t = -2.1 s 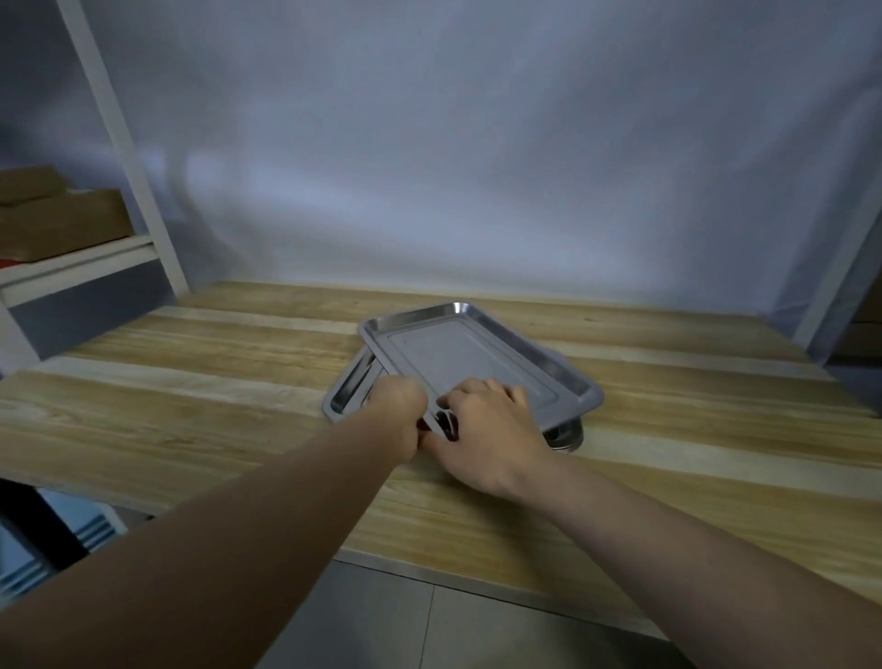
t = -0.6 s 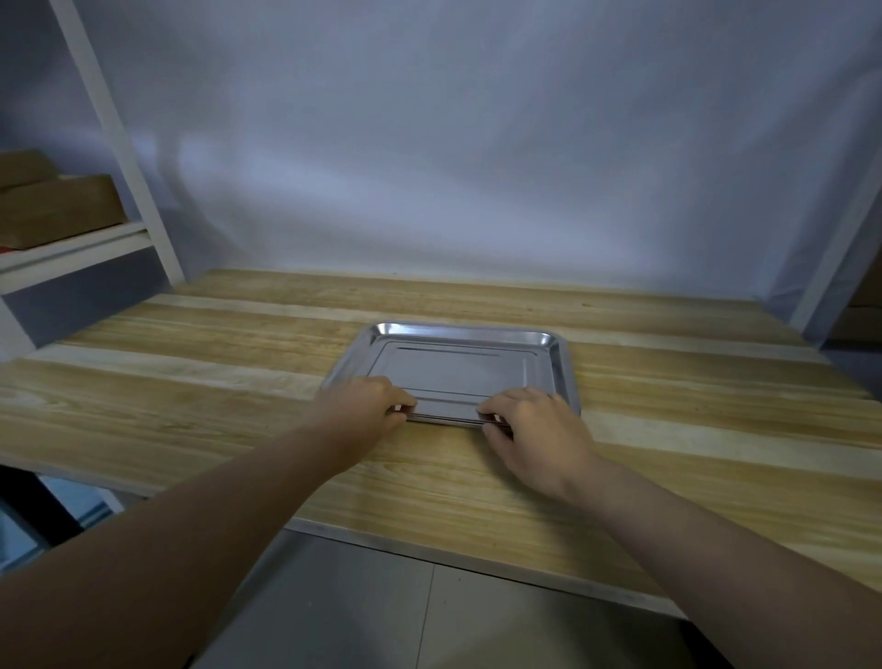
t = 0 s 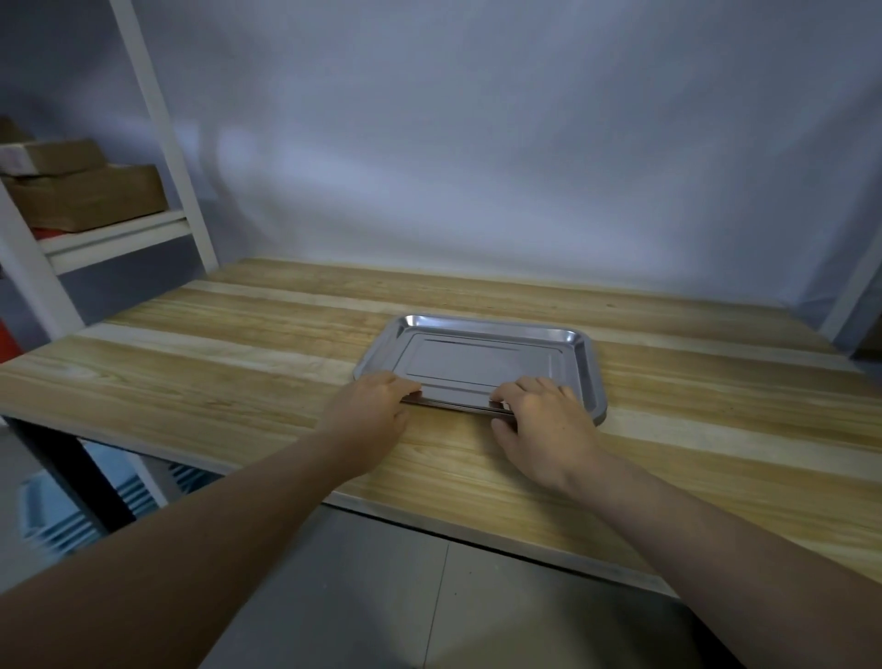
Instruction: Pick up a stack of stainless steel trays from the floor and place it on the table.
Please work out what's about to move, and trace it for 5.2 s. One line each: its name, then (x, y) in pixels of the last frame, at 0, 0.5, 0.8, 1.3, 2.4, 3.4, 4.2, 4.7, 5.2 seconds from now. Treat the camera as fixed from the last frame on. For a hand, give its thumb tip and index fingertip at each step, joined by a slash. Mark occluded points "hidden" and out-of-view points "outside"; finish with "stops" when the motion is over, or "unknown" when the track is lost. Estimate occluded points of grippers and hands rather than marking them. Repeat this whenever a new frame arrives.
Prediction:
stainless steel tray: (482, 367) (524, 363) stops
stainless steel tray: hidden outside outside outside outside outside outside outside (9, 604)
left hand: (405, 402)/(421, 373) (305, 392)/(308, 370) (108, 492)/(98, 473) outside outside outside outside outside outside
right hand: (494, 410)/(489, 390) (412, 419)/(405, 391) (261, 469)/(247, 446) (151, 630)/(135, 621) outside outside outside (154, 644)/(186, 668) (155, 564)/(162, 603)

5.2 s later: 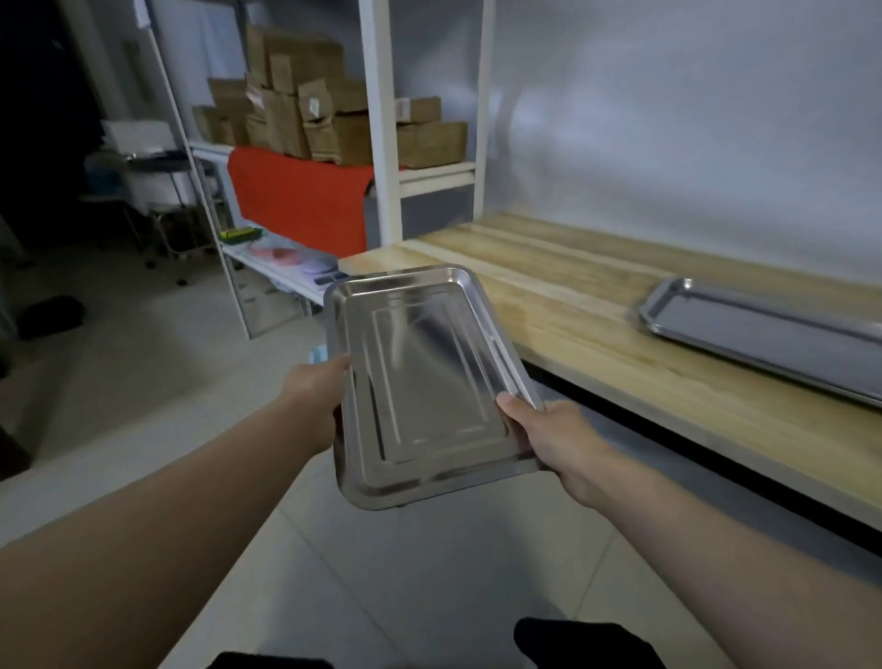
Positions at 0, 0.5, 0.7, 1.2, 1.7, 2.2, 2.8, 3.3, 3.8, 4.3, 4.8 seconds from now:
stainless steel tray: (429, 379) (701, 294) (828, 295) outside (880, 285) (866, 311) (840, 319) (837, 317) (816, 323) (822, 304) (876, 237)
left hand: (356, 356)/(358, 373) (590, 285)/(583, 309) (693, 292)/(679, 313) (760, 310)/(770, 311) (827, 339)/(829, 340) (773, 329)/(765, 311) (746, 346)/(747, 350) (753, 346)/(748, 352) (665, 318)/(643, 324) (669, 312)/(653, 318) (653, 251)/(659, 265)
right hand: (501, 393)/(502, 420) (759, 341)/(738, 372) outside/(861, 383) outside (877, 345)/(832, 332) outside/(875, 366) (870, 381)/(854, 387) (867, 379)/(847, 375) outside outside outside

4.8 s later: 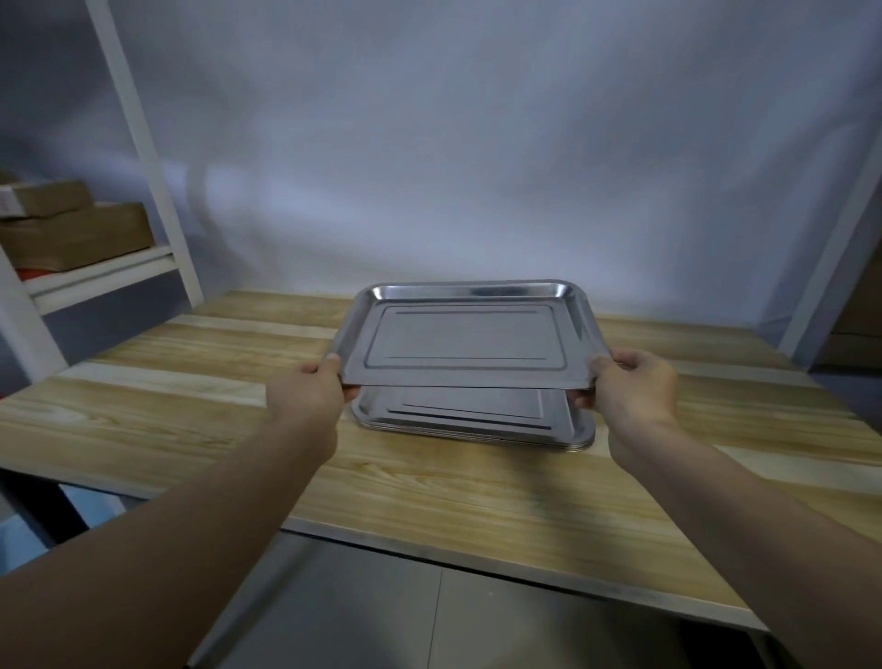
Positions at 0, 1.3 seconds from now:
stainless steel tray: (470, 335) (470, 390)
left hand: (332, 355)/(341, 368) (357, 396)/(350, 397)
right hand: (598, 357)/(594, 351) (574, 414)/(587, 397)

